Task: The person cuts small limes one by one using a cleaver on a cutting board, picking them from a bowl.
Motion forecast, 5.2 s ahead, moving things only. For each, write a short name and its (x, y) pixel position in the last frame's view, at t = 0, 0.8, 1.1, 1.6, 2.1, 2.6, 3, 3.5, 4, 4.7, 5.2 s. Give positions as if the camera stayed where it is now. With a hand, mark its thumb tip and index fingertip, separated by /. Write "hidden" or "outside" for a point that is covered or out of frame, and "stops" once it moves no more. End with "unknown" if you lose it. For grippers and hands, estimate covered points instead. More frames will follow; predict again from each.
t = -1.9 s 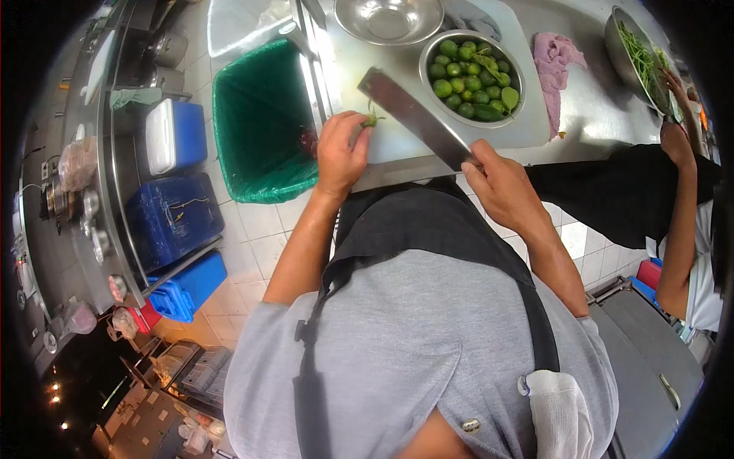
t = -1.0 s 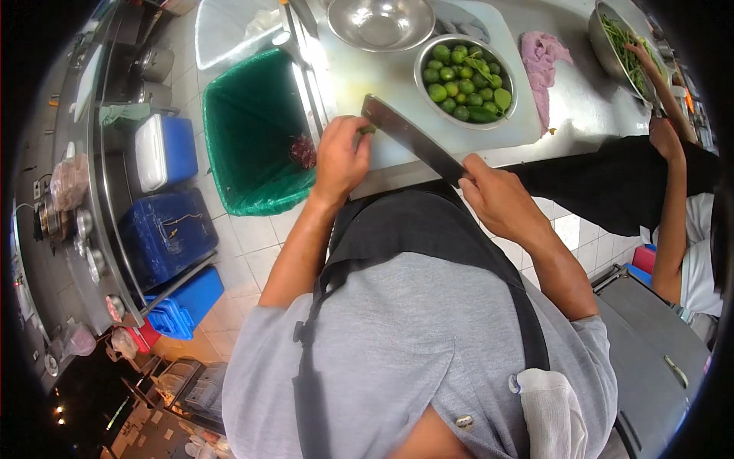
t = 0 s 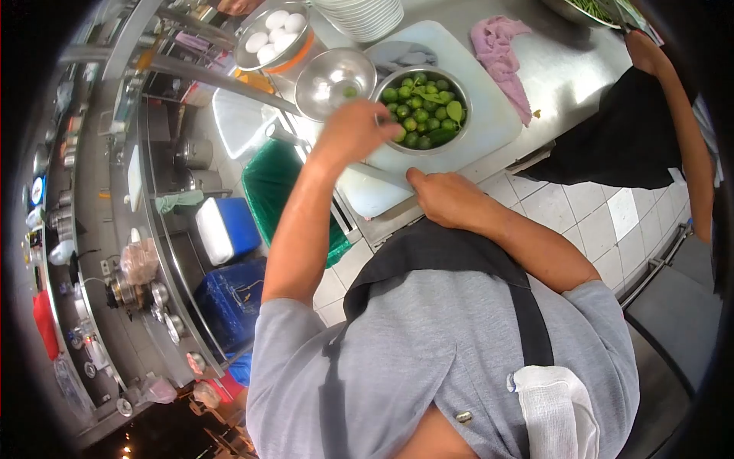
steel cleaver with dark handle: (381, 176) (376, 179) (377, 161) (385, 180) (362, 173) (367, 175) (365, 180) (371, 164) (379, 183) (367, 169) (373, 175)
small green lime: hidden (320, 181) (354, 186) (360, 179) (359, 186) (355, 154) (352, 127) (349, 94) stops
small green lime: hidden hidden hidden hidden hidden hidden (379, 93) (357, 186) (355, 180) (327, 171) (339, 100)
left hand: (389, 128)/(379, 115) (315, 192)/(304, 174) (356, 189)/(347, 183) (359, 183)/(352, 176) (360, 189)/(352, 182) (370, 94)/(362, 78) (383, 99)/(373, 86) (356, 193)/(347, 183) (356, 185)/(347, 179) (328, 174)/(317, 173) (391, 121)/(387, 107)
right hand: (427, 194)/(420, 183) (419, 193)/(421, 181) (422, 181)/(426, 170) (428, 201)/(433, 190) (402, 190)/(403, 180) (410, 190)/(404, 180) (411, 197)/(402, 185) (416, 188)/(418, 175) (425, 204)/(428, 191) (412, 184)/(413, 175) (419, 193)/(411, 181)

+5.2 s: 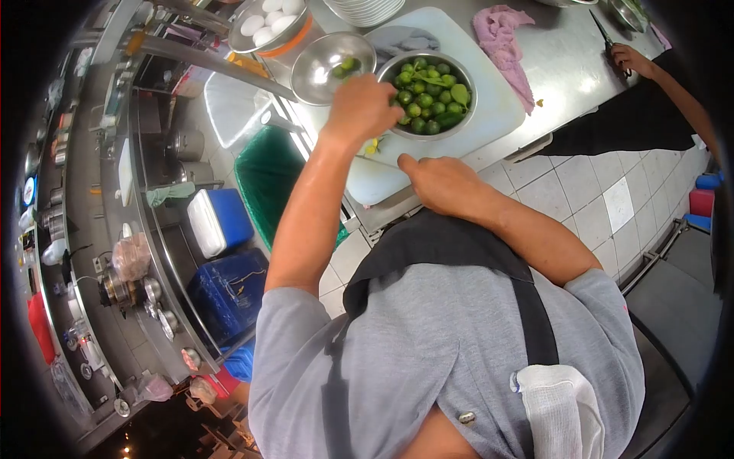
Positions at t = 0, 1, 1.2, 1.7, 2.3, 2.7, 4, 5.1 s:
steel cleaver with dark handle: (374, 162) (368, 153) (369, 153) (383, 175) (372, 157) (382, 150) (375, 137) (382, 138)
small green lime: hidden (347, 177) (352, 179) (353, 176) (333, 172) (315, 89) hidden hidden
left hand: (393, 106)/(388, 91) (351, 177)/(342, 173) (360, 183)/(350, 177) (359, 179)/(351, 172) (337, 172)/(327, 170) (278, 83)/(272, 78) (297, 148)/(309, 152) (340, 169)/(350, 171)
right hand: (422, 180)/(413, 168) (421, 174)/(418, 164) (416, 172)/(417, 160) (431, 197)/(433, 184) (417, 175)/(419, 162) (423, 174)/(429, 167) (417, 182)/(406, 163) (424, 178)/(412, 161)

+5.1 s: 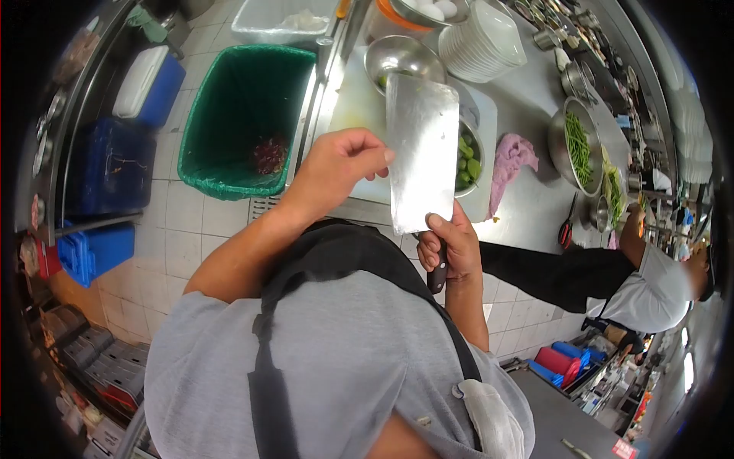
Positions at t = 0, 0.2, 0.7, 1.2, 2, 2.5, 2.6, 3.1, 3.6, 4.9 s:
steel cleaver with dark handle: (423, 161) (436, 176) (488, 268) (485, 236) (473, 242) (483, 252) (487, 247) (478, 265) (451, 289) (478, 310)
small green lime end slice: hidden hidden hidden (490, 236) (476, 244) hidden hidden hidden (484, 229) hidden
left hand: (390, 155)/(389, 161) (381, 145)/(380, 154) (370, 178)/(361, 173) (366, 179)/(357, 175) (360, 179)/(352, 176) (361, 177)/(352, 172) (362, 177)/(352, 173) (363, 178)/(354, 174) (366, 177)/(355, 174) (491, 254)/(488, 243)
right hand: (431, 215)/(423, 193) (444, 229)/(436, 210) (463, 297)/(480, 282) (453, 263)/(478, 256) (440, 270)/(461, 263) (469, 273)/(466, 270) (471, 262)/(464, 264) (466, 281)/(459, 285) (441, 306)/(437, 308) (448, 329)/(450, 327)

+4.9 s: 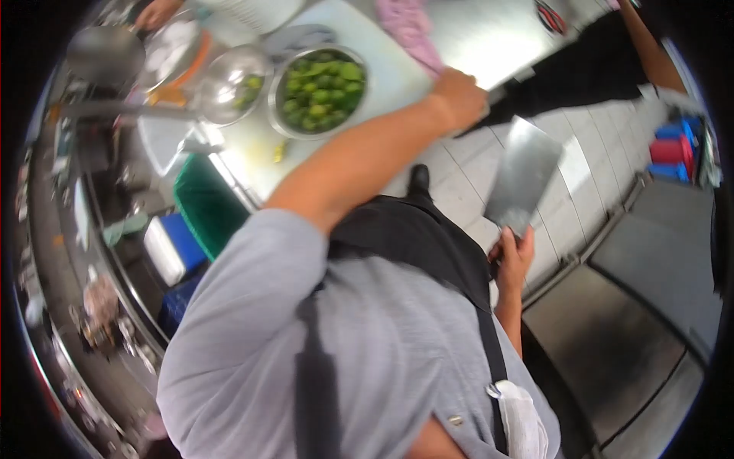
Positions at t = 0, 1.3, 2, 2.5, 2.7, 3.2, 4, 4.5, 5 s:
steel cleaver with dark handle: (523, 180) (216, 182) (236, 150) (239, 138) (242, 140) (302, 180) (296, 187) (292, 165) (294, 169)
left hand: (481, 112)/(469, 103) (127, 227)/(145, 217) (172, 194)/(181, 192) (209, 190)/(219, 191) (210, 190)/(222, 192) (208, 183)/(215, 181) (277, 112)/(279, 103) (270, 187)/(260, 177) (270, 181)/(261, 176)
right hand: (505, 227)/(508, 221) (265, 216)/(254, 189) (287, 191)/(278, 169) (289, 181)/(275, 152) (291, 182)/(279, 155) (355, 191)/(336, 172) (344, 193)/(330, 176) (339, 179)/(330, 161) (341, 188)/(336, 169)

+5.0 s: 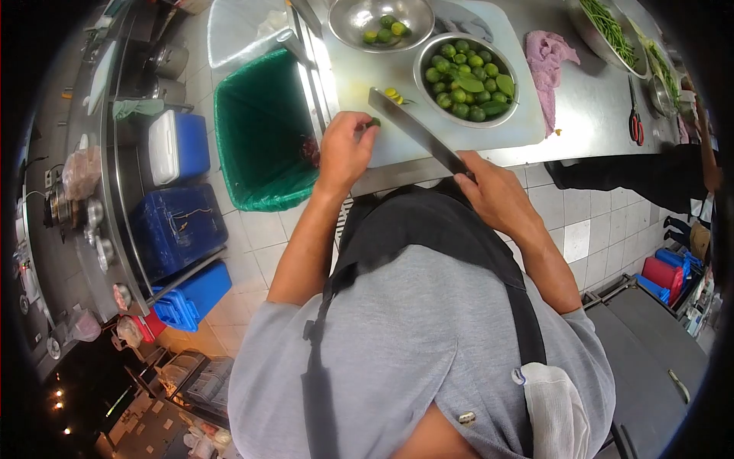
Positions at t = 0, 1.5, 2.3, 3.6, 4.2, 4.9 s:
steel cleaver with dark handle: (420, 133) (420, 132) (414, 105) (408, 116) (415, 127) (407, 116)
small green lime: hidden hidden (370, 116) (392, 22) hidden hidden
left hand: (374, 128)/(367, 118) (448, 72)/(452, 57) (374, 126)/(367, 113) (408, 25)/(400, 11) (459, 57)/(466, 46) (384, 136)/(383, 127)
right hand: (460, 177)/(460, 158) (458, 171)/(457, 158) (453, 161)/(456, 142) (446, 161)/(449, 146) (445, 165)/(447, 149) (444, 157)/(448, 143)

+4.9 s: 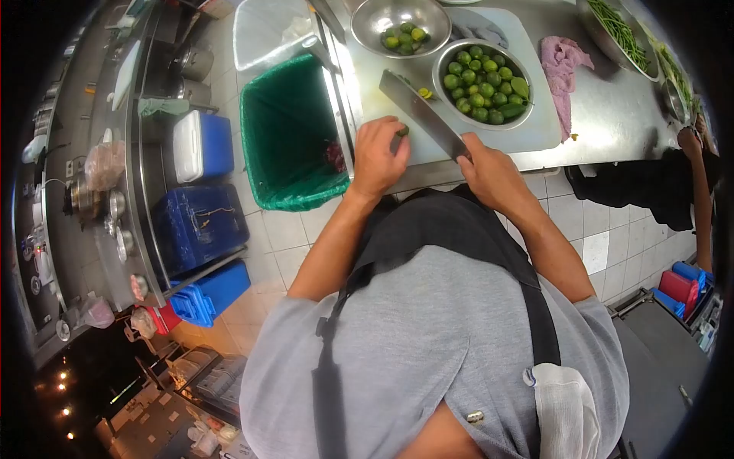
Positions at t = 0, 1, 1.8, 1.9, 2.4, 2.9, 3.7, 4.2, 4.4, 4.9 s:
steel cleaver with dark handle: (427, 118) (409, 122) (422, 124) (422, 127) (418, 120) (420, 123) (413, 119) (420, 123) (422, 123) (420, 116)
small green lime: hidden hidden hidden hidden (400, 116) (390, 130) (387, 129) hidden hidden hidden
left hand: (405, 137)/(403, 128) (403, 140)/(399, 129) (503, 87)/(498, 68) (502, 84)/(499, 67) (405, 125)/(403, 95) (392, 136)/(388, 125) (389, 132)/(383, 122) (458, 55)/(454, 41) (491, 96)/(493, 79) (378, 123)/(380, 102)

